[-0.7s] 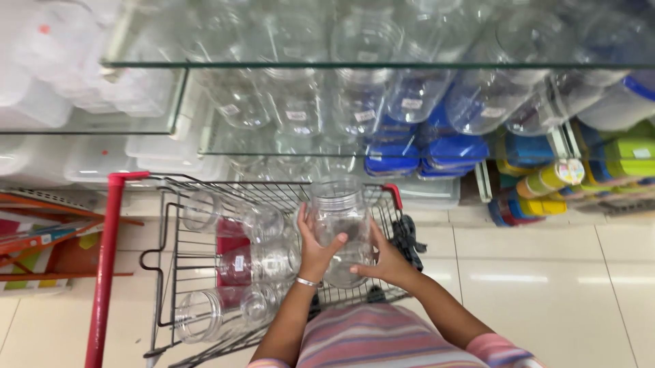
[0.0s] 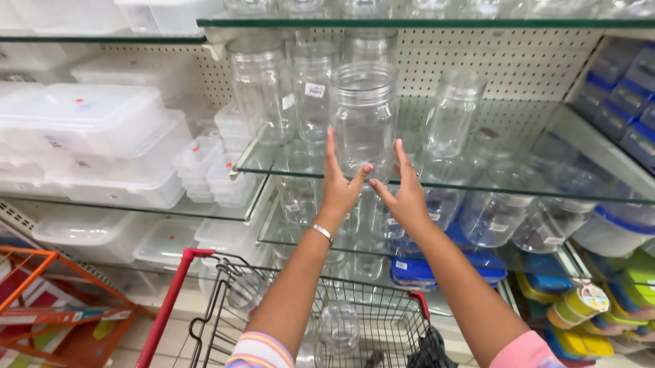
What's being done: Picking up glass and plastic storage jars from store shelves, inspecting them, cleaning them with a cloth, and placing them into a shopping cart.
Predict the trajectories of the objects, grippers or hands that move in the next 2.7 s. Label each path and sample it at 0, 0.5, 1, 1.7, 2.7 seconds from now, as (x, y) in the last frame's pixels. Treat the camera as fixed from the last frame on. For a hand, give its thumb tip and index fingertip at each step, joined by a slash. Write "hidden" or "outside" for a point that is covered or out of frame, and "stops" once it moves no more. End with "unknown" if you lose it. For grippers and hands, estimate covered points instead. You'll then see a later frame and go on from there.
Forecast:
left hand: (373, 167)/(328, 130) (359, 159)/(343, 133) (358, 169)/(353, 140) (353, 190)/(341, 163) outside
right hand: (370, 184)/(401, 142) (381, 167)/(385, 149) (375, 173)/(385, 141) (371, 180)/(377, 152) outside/(304, 330)

